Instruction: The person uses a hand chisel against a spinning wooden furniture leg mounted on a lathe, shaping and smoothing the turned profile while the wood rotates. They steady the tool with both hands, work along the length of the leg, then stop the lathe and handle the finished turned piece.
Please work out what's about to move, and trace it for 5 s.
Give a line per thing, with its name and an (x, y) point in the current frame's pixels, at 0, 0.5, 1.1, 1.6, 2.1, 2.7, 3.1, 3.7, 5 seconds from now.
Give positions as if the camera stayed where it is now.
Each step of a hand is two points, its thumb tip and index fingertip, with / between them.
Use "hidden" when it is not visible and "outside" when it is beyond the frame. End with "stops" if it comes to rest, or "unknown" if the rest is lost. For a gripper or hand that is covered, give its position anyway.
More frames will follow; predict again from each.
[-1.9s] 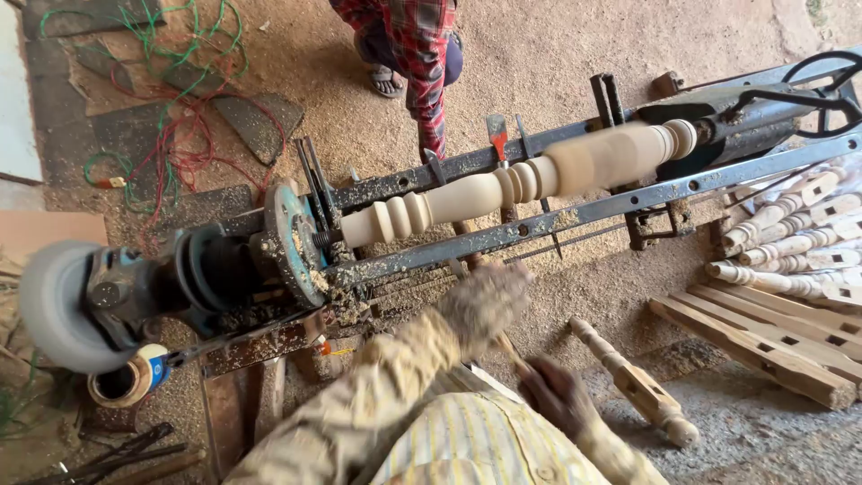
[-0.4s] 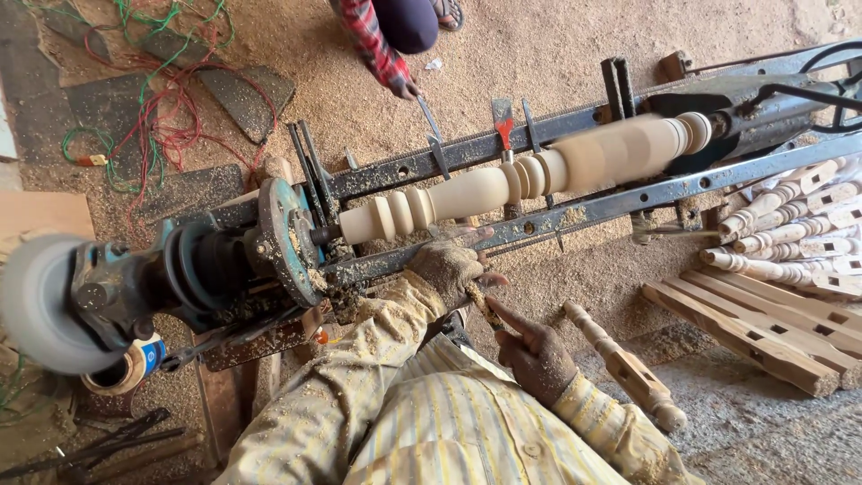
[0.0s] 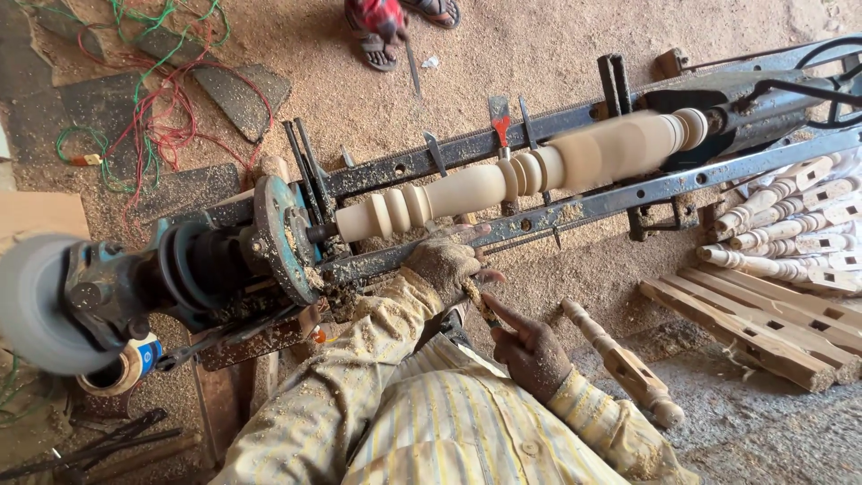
left hand: (497, 280)/(468, 266) (499, 278)/(476, 262) (493, 273)/(470, 258) (495, 273)/(472, 261) (501, 275)/(478, 266) (503, 279)/(488, 258) (507, 274)/(480, 267) (506, 275)/(479, 267) (496, 276)/(466, 269)

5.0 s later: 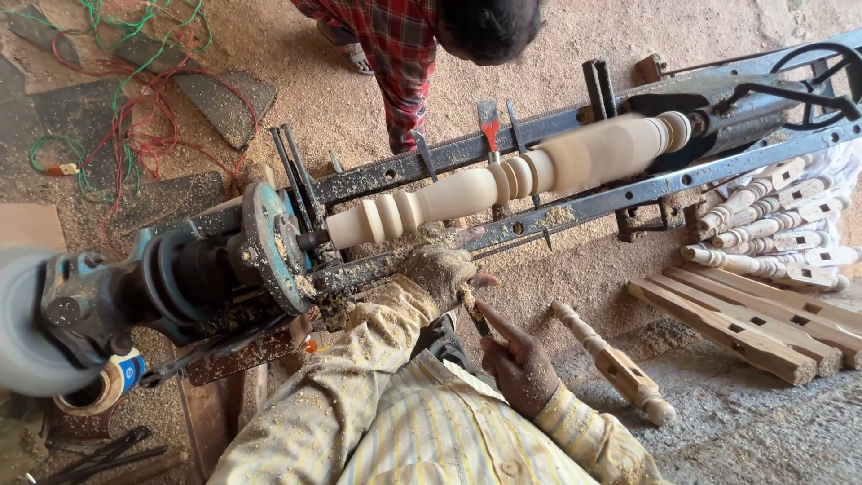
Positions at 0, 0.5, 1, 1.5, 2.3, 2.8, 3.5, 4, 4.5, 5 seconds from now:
dark metal turning gouge: (470, 304) (471, 304) (462, 309) (445, 357) (510, 349) (504, 351) (418, 319) (397, 323) (394, 322) (389, 323)
left hand: (489, 281)/(458, 274) (492, 281)/(460, 274) (471, 289)/(444, 278) (459, 355)/(432, 326) (492, 329)/(492, 290) (491, 353)/(492, 326) (436, 294)/(419, 276) (429, 306)/(408, 286) (421, 300)/(400, 277) (415, 302)/(394, 277)
right hand: (484, 348)/(480, 306) (488, 345)/(481, 305) (469, 352)/(468, 309) (460, 388)/(459, 367) (533, 368)/(526, 354) (522, 363)/(511, 355) (436, 365)/(427, 336) (396, 370)/(399, 327) (392, 370)/(394, 328) (387, 371)/(391, 327)

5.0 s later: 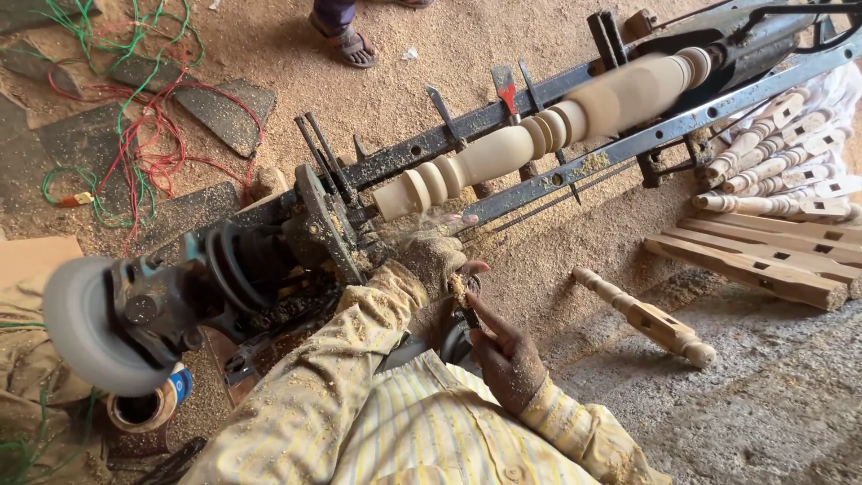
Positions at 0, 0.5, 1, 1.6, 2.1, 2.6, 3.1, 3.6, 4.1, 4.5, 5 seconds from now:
dark metal turning gouge: (461, 295) (461, 295) (463, 295) (461, 293) (463, 292) (463, 290) (466, 288) stops
left hand: (483, 271)/(451, 254) (487, 271)/(450, 262) (484, 272)/(447, 267) (444, 278)/(416, 273) (450, 286)/(423, 280) (447, 294)/(420, 289) (446, 302)/(420, 297) (447, 308)/(420, 303) (447, 307)/(420, 304) (447, 305)/(421, 300) (451, 266)/(423, 260)
right hand: (472, 338)/(467, 297) (472, 340)/(469, 297) (473, 340)/(470, 296) (477, 335)/(472, 297) (478, 333)/(471, 295) (480, 331)/(473, 293) (481, 329)/(475, 292) (484, 324)/(475, 286) (491, 322)/(482, 286) (494, 321)/(484, 284) (508, 300)/(496, 264)

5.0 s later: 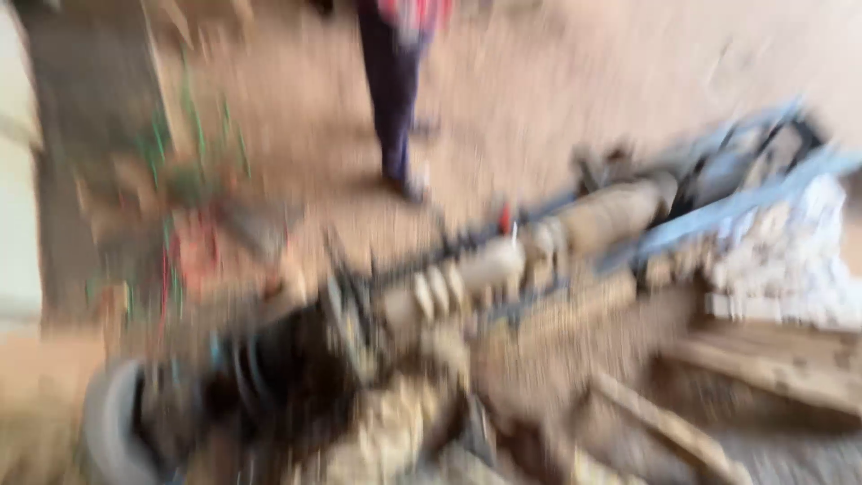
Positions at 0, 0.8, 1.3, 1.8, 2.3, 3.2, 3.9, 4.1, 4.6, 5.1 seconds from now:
dark metal turning gouge: (466, 335) (459, 341) (455, 349) (492, 372) (544, 367) (523, 265) (441, 210) (427, 204) stops
wooden-handled flat chisel: (450, 191) (450, 191) (450, 191) (450, 191) (450, 191) (450, 191) (450, 191) (454, 185) (514, 329) (483, 330)
left hand: (451, 317)/(425, 310) (497, 239)/(464, 227) (474, 329)/(443, 316) (474, 371)/(476, 309) (480, 208)/(461, 169) (464, 255)/(450, 236) (469, 391)/(447, 368) (459, 390)/(440, 363) (491, 365)/(480, 326) (468, 337)/(474, 290)
right hand: (504, 352)/(493, 317) (480, 366)/(476, 329) (478, 386)/(464, 346) (508, 414)/(519, 418) (544, 422)/(549, 423) (506, 287)/(507, 280) (485, 283)/(486, 286) (493, 278)/(490, 285) (529, 383)/(531, 360) (500, 375)/(496, 340)

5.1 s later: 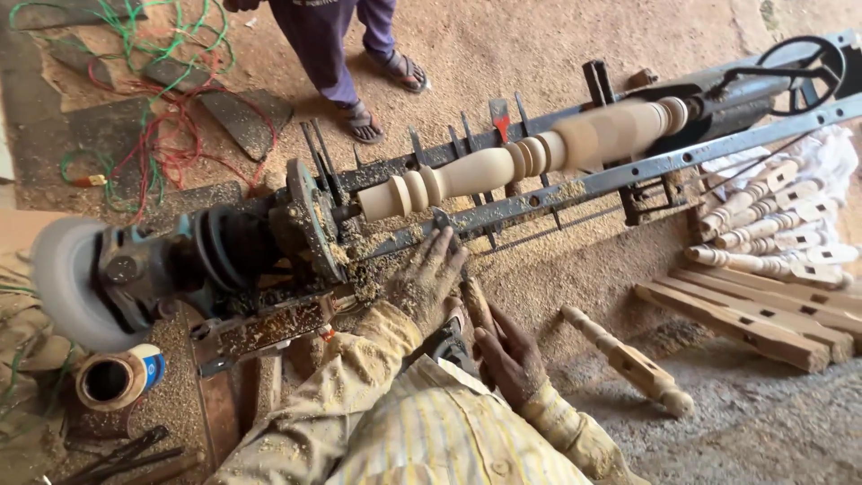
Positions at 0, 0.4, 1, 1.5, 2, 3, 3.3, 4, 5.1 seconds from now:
wooden-handled flat chisel: (469, 283) (462, 284) (473, 277) (528, 275) (540, 255) (543, 255) (543, 255) (579, 245) (592, 234)
left hand: (453, 294)/(464, 246) (452, 281)/(459, 232) (469, 282)/(457, 231) (520, 288)/(510, 233) (528, 257)/(538, 213) (531, 258)/(541, 216) (528, 259)/(537, 217) (570, 259)/(556, 202) (560, 257)/(546, 205)
right hand: (481, 331)/(481, 299) (467, 335)/(475, 296) (495, 323)/(490, 288) (543, 319)/(542, 284) (541, 308)/(544, 277) (536, 305)/(544, 276) (542, 302)/(549, 273) (590, 286)/(591, 280) (615, 265)/(589, 247)

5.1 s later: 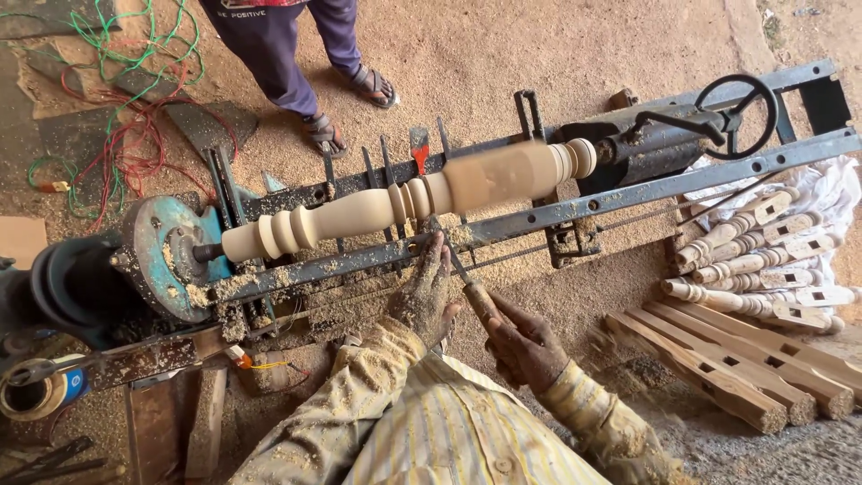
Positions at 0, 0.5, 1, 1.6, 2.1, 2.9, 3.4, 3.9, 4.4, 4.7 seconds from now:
wooden-handled flat chisel: (470, 286) (439, 290) (410, 296) (403, 322) (373, 246) (383, 242) (368, 239) stops
long thin pointed metal chisel: (463, 221) (463, 221) (463, 221) (463, 221) (463, 221) (463, 221) (463, 221) (463, 221) (460, 229) (494, 245)
left hand: (456, 301)/(441, 245) (449, 301)/(458, 260) (422, 299)/(442, 275) (391, 340)/(409, 306) (295, 419)/(296, 394) (304, 397)/(306, 362) (304, 408)/(303, 379) (294, 416)/(293, 385) (309, 421)/(305, 391) (373, 411)/(366, 376)
right hand: (495, 321)/(485, 294) (458, 329)/(451, 298) (417, 334)/(418, 306) (412, 367)/(418, 355) (377, 276)/(379, 250) (381, 290)/(376, 269) (424, 261)/(425, 240) (413, 266)/(414, 259) (471, 261)/(484, 249) (491, 288)/(504, 281)

